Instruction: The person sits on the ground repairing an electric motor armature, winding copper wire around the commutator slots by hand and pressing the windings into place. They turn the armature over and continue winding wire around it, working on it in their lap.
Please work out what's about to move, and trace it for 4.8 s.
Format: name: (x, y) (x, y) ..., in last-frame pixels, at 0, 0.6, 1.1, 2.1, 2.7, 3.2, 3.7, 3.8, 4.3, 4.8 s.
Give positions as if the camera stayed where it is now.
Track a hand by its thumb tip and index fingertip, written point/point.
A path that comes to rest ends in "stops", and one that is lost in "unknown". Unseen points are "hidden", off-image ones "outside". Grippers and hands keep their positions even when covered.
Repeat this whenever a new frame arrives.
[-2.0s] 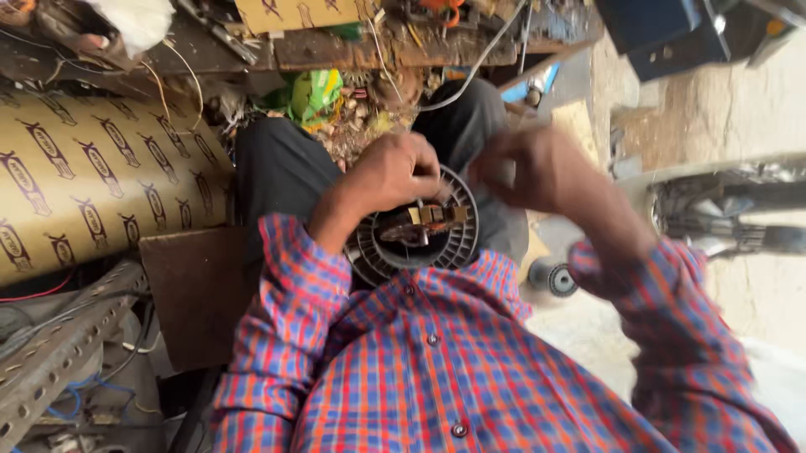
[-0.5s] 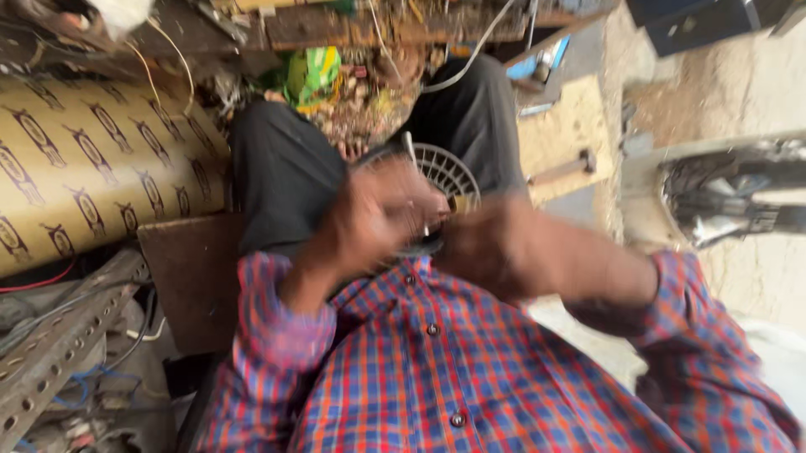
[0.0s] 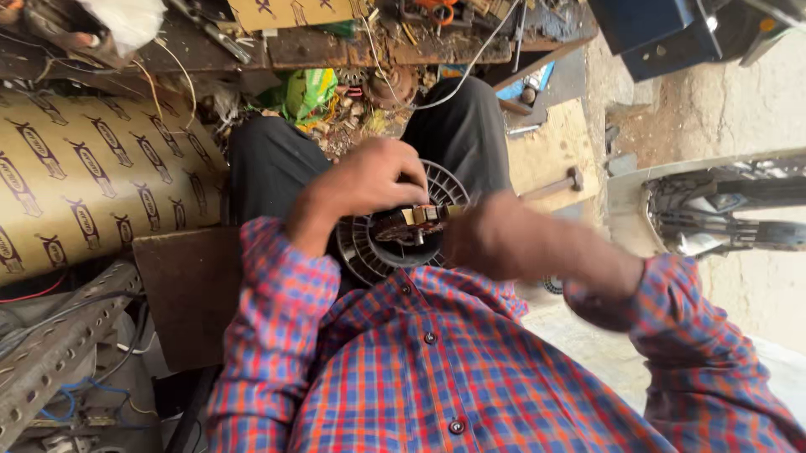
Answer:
round slotted motor armature with steel shaft: (417, 221) (417, 219) (419, 219) (398, 203) (407, 214) (404, 216) (408, 225) (407, 225) (426, 214) (407, 213)
thin copper winding wire: (446, 226) (447, 218) (428, 178) (486, 182) (488, 186) (489, 184) (489, 182) (494, 184) (492, 184) (504, 179)
left hand: (436, 201)/(431, 189) (439, 188)/(430, 174) (390, 215)/(382, 202) (358, 189)/(365, 178) (401, 184)/(396, 178) (385, 230)/(380, 199) (393, 237)/(383, 216) (395, 237)/(385, 213) (427, 228)/(425, 208) (393, 228)/(372, 180)
right hand: (470, 263)/(471, 259) (470, 225)/(465, 220) (441, 164)/(437, 155) (440, 142)/(393, 157) (427, 158)/(397, 171) (442, 197)/(406, 182) (420, 242)/(415, 210) (417, 246)/(413, 214) (413, 239)/(414, 207) (411, 223)/(410, 201)

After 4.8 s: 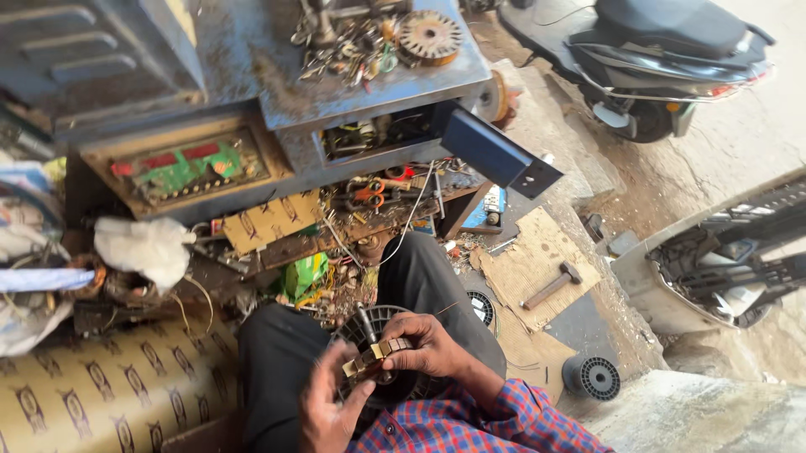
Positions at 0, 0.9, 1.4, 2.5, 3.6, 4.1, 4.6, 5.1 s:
thin copper winding wire: (447, 307) (415, 326) (397, 336) (404, 305) (373, 339) (401, 397) (415, 361) (391, 384)
left hand: (369, 375)/(343, 338) (373, 377)/(368, 362) (381, 375)/(373, 362) (389, 332)/(373, 336) (383, 398)/(382, 391) (378, 356)/(374, 350) (399, 339)/(392, 333) (391, 385)/(395, 363)
right hand: (380, 367)/(377, 347) (404, 342)/(400, 339) (400, 340)/(397, 332) (413, 303)/(410, 300) (385, 342)/(374, 338) (455, 427)/(427, 410) (438, 373)/(427, 367) (428, 381)/(401, 383)

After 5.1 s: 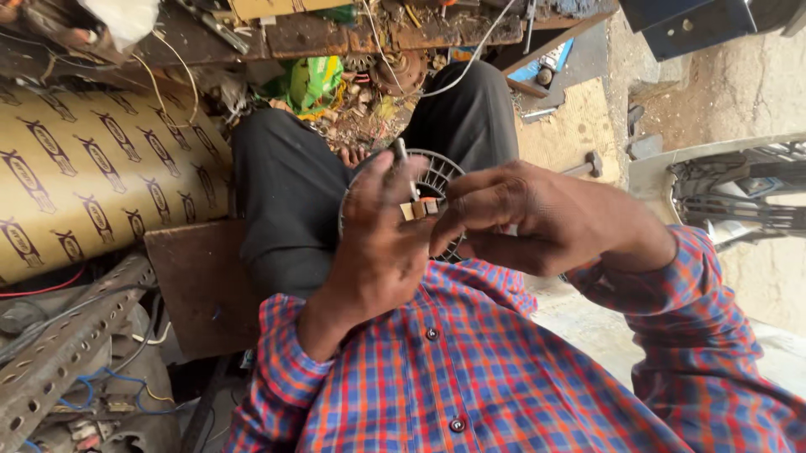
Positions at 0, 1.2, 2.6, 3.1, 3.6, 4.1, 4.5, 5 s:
thin copper winding wire: (437, 239) (460, 174) (432, 258) (454, 175) (452, 205) (420, 212) (446, 208) (446, 150)
left hand: (422, 234)/(435, 213) (372, 181)/(368, 172) (419, 204)/(415, 200) (454, 233)/(448, 214) (416, 161)/(416, 151) (424, 247)/(427, 242) (442, 175)/(431, 162) (435, 169)/(419, 167)
right hand: (482, 246)/(452, 241) (482, 172)/(477, 167) (458, 295)/(441, 276) (490, 180)/(482, 174) (477, 213)/(475, 206) (420, 217)/(431, 200) (469, 236)/(465, 231) (465, 155)/(458, 149)

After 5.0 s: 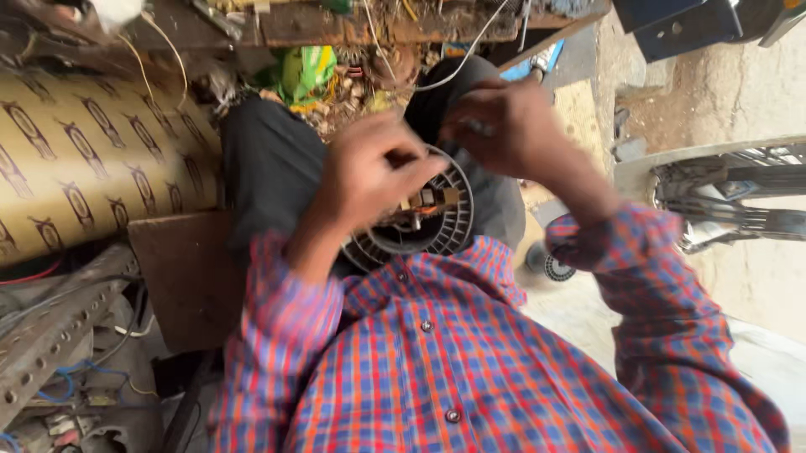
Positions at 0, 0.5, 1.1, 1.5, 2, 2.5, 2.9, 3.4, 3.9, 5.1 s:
thin copper winding wire: (441, 145) (415, 160) (410, 165) (431, 247) (447, 187) (440, 144) (415, 217) (456, 151) (438, 138) (423, 254)
left hand: (431, 162)/(415, 160) (403, 228)/(392, 228) (402, 223)/(397, 222) (430, 171)/(426, 164) (438, 174)/(429, 158) (397, 167)/(389, 170) (409, 226)/(413, 217) (447, 159)/(424, 151) (390, 175)/(389, 172) (428, 221)/(422, 210)
right hand: (459, 150)/(453, 144) (425, 154)/(418, 147) (430, 171)/(420, 162) (454, 265)/(453, 254) (460, 192)/(463, 186) (453, 132)/(451, 128) (434, 237)/(416, 225) (477, 148)/(480, 140) (451, 118)/(447, 113) (443, 279)/(430, 264)

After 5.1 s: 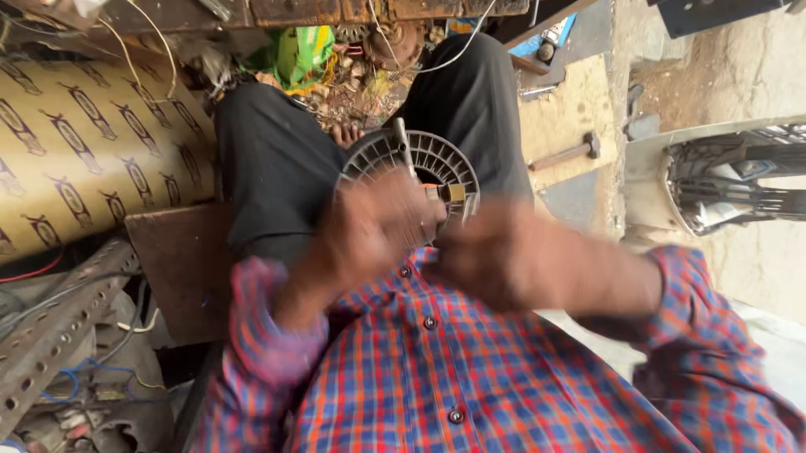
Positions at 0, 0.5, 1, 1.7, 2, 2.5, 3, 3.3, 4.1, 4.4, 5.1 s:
round slotted motor armature with steel shaft: (431, 200) (414, 198) (426, 197) (420, 195) (413, 198) (420, 195) (420, 197) (414, 199) (429, 190) (416, 195) (419, 196)
thin copper winding wire: (431, 252) (447, 206) (453, 127) (463, 147) (425, 202) (437, 234) (466, 150) (429, 193) (427, 142) (449, 197) (440, 233)
left hand: (436, 217)/(429, 204) (443, 174)/(436, 159) (459, 154)/(436, 145) (451, 149)/(435, 138) (424, 229)/(427, 217) (439, 150)/(428, 143) (447, 158)/(436, 145) (433, 220)/(433, 208) (407, 206)/(399, 205) (446, 171)/(437, 156) (452, 163)/(450, 152)
right hand: (452, 278)/(438, 263) (471, 237)/(465, 234) (472, 130)/(474, 125) (479, 156)/(475, 155) (440, 223)/(422, 211) (470, 263)/(463, 248) (480, 156)/(472, 151) (437, 219)/(434, 203) (443, 143)/(435, 138) (469, 218)/(469, 211) (465, 259)/(476, 251)

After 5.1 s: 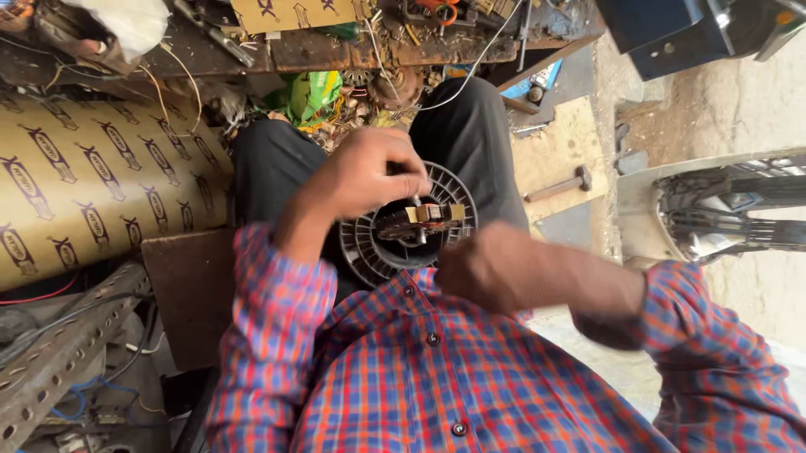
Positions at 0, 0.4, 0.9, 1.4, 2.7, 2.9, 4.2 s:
round slotted motor armature with steel shaft: (419, 220) (430, 217) (426, 217) (417, 210) (402, 215) (403, 223) (426, 222)
thin copper winding wire: (440, 257) (444, 158) (419, 184) (437, 158) (489, 169) (494, 169) (437, 201)
left hand: (450, 190)/(447, 181) (414, 180)/(401, 183) (413, 241)/(411, 237) (401, 214)/(398, 199) (392, 195)/(373, 171) (384, 234)/(382, 206) (429, 232)/(428, 215)
right hand: (463, 281)/(473, 274) (465, 149)/(454, 148) (426, 185)/(416, 176) (467, 124)/(462, 128) (422, 166)/(392, 178) (431, 200)/(405, 192) (451, 209)/(444, 200)

